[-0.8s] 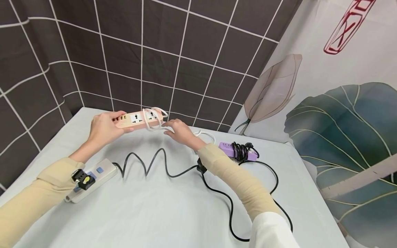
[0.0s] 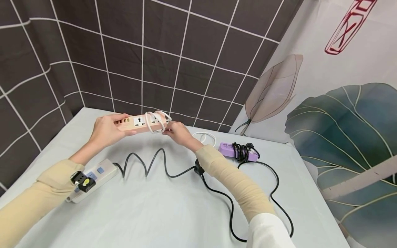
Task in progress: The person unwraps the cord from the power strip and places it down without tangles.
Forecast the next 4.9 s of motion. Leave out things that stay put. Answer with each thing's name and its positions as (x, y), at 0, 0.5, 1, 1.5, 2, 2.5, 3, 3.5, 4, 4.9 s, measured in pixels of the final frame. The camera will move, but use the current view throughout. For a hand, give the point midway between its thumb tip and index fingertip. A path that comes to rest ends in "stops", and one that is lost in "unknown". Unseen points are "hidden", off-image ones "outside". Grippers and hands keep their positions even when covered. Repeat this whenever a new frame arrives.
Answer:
pink power strip with white cord: (139, 123) (141, 129) (137, 128) (131, 122) (129, 118) (134, 119) (139, 135) (139, 134) (135, 134) (122, 125)
left hand: (133, 123) (134, 128) (131, 128) (125, 122) (123, 118) (127, 120) (134, 133) (132, 132) (130, 131) (115, 124)
right hand: (164, 132) (172, 121) (179, 115) (183, 120) (185, 129) (187, 130) (188, 126) (191, 114) (192, 105) (187, 108)

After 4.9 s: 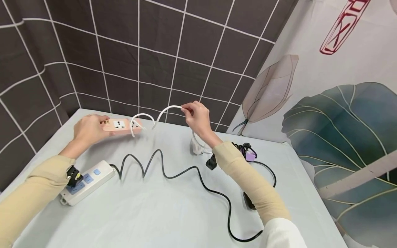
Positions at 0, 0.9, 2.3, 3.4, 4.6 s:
pink power strip with white cord: (118, 126) (118, 117) (136, 132) (115, 117) (80, 127)
left hand: (111, 125) (111, 118) (130, 128) (107, 114) (74, 128)
right hand: (184, 108) (182, 121) (188, 116) (201, 106) (206, 115)

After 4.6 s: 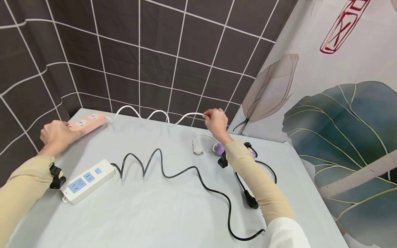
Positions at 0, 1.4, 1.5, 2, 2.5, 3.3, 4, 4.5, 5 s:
pink power strip with white cord: (82, 126) (73, 132) stops
left hand: (75, 128) (63, 139) (63, 140) (64, 139) (84, 127) (147, 116) (192, 126) (214, 124) (224, 132)
right hand: (206, 114) (183, 136) (182, 136) (178, 137) (178, 132) (204, 130) (234, 134) (251, 133) (257, 138)

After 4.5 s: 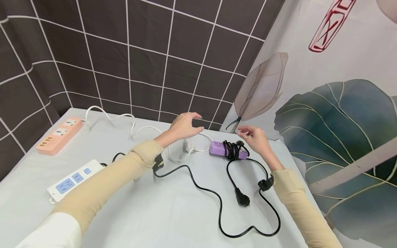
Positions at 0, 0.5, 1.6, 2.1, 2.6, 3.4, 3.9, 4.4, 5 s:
purple power strip with black cord: (229, 150) (229, 150) (233, 150) (233, 150) (233, 151) (233, 150) (235, 150) (235, 146) (233, 141)
left hand: (204, 123) (216, 131) (225, 147) (225, 148) (224, 149) (224, 151) (227, 151) (226, 147) (224, 140)
right hand: (242, 131) (248, 137) (243, 145) (242, 146) (242, 148) (242, 152) (245, 153) (247, 151) (244, 151)

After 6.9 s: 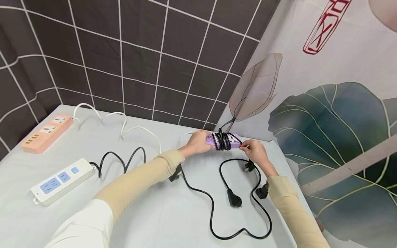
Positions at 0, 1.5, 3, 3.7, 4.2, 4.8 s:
purple power strip with black cord: (221, 141) (217, 147) (212, 142) stops
left hand: (216, 140) (212, 146) (207, 142) stops
right hand: (243, 148) (248, 141) (254, 150) (245, 158) (244, 158) (237, 148)

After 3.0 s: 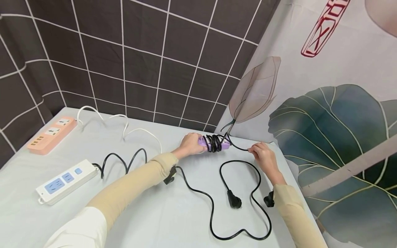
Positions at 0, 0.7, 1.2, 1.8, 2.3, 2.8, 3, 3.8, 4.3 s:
right hand: (254, 151) (245, 160) (244, 159) (237, 149) (234, 151) (234, 154) (234, 154) (242, 146) (243, 143)

